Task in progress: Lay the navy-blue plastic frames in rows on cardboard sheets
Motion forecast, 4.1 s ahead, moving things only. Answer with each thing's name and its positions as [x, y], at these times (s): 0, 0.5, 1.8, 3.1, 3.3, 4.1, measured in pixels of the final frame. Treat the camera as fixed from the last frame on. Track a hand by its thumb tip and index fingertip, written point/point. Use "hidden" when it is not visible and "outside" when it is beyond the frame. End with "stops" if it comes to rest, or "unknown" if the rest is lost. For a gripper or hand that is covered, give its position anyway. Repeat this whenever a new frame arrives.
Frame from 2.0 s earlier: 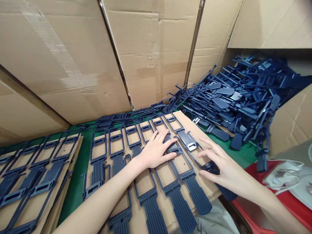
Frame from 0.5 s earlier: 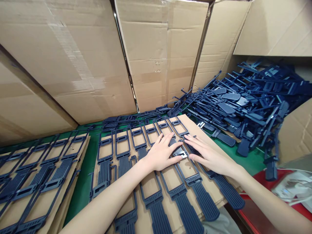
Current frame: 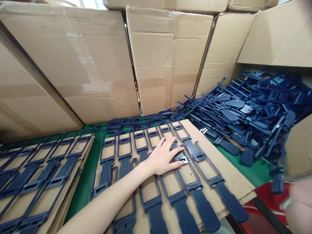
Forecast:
navy-blue plastic frame: hidden hidden [155, 109] [202, 137] [200, 136] [198, 136]

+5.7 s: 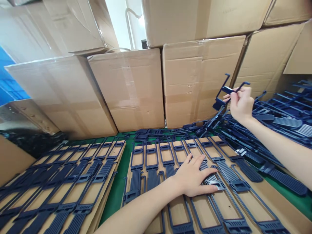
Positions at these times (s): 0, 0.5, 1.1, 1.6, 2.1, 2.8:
navy-blue plastic frame: [228, 98] [264, 135] outside outside outside [300, 219]
left hand: [220, 192]/[218, 171] [220, 192]/[217, 170] [218, 184]/[218, 167] stops

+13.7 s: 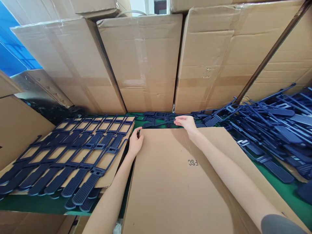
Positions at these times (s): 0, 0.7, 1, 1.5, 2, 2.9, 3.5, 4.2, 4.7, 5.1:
navy-blue plastic frame: [171, 121] [192, 127] [169, 154] [162, 160] [147, 151] [146, 146] stops
navy-blue plastic frame: hidden hidden hidden hidden hidden [178, 125] [181, 124] [187, 118] [166, 153] [168, 158]
right hand: [176, 119]/[175, 120] [186, 105]/[184, 104] [166, 129]/[160, 126] [158, 148]/[158, 149] [152, 147]/[150, 148] [185, 125]/[182, 127] [185, 125]/[180, 124] [182, 107]/[183, 107] [164, 136]/[166, 137] [161, 142]/[164, 142]

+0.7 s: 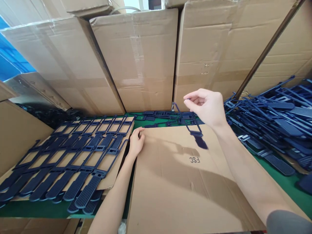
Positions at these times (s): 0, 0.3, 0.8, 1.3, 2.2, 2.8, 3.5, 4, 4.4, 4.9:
navy-blue plastic frame: [192, 125] [170, 152] [163, 159] [148, 150] [146, 146] stops
navy-blue plastic frame: hidden hidden hidden hidden [178, 123] [180, 122] [186, 116] [167, 152] [169, 156] [171, 156]
right hand: [184, 102]/[183, 101] [165, 128]/[159, 125] [158, 147]/[159, 148] [153, 146]/[151, 148] [185, 123]/[181, 124] [185, 122]/[180, 122] [181, 104]/[181, 104] [164, 134]/[166, 136] [161, 141]/[165, 141] [160, 145]/[165, 144]

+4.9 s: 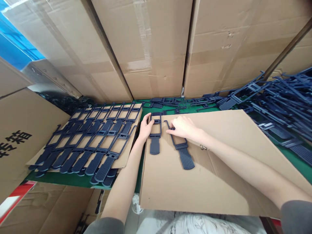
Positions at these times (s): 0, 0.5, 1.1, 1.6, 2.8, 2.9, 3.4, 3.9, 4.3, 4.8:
navy-blue plastic frame: [179, 142] [183, 132] [173, 163] [156, 178] [152, 171] stops
navy-blue plastic frame: hidden hidden hidden hidden hidden hidden hidden [175, 111] [175, 111] [183, 94]
left hand: [153, 120]/[152, 113] [153, 121]/[152, 113] [153, 121]/[156, 118] [153, 121]/[156, 118] [152, 120]/[156, 118] [152, 120]/[156, 117] [152, 120]/[156, 117] [151, 115]/[155, 112] [160, 126]/[164, 121] [159, 125]/[165, 119]
right hand: [168, 131]/[173, 130] [182, 117]/[179, 112] [169, 145]/[167, 146] [157, 163]/[156, 159] [155, 156]/[154, 153] [155, 156]/[154, 153] [176, 114]/[173, 117] [187, 112]/[186, 114] [186, 110]/[186, 112] [204, 79]/[204, 83]

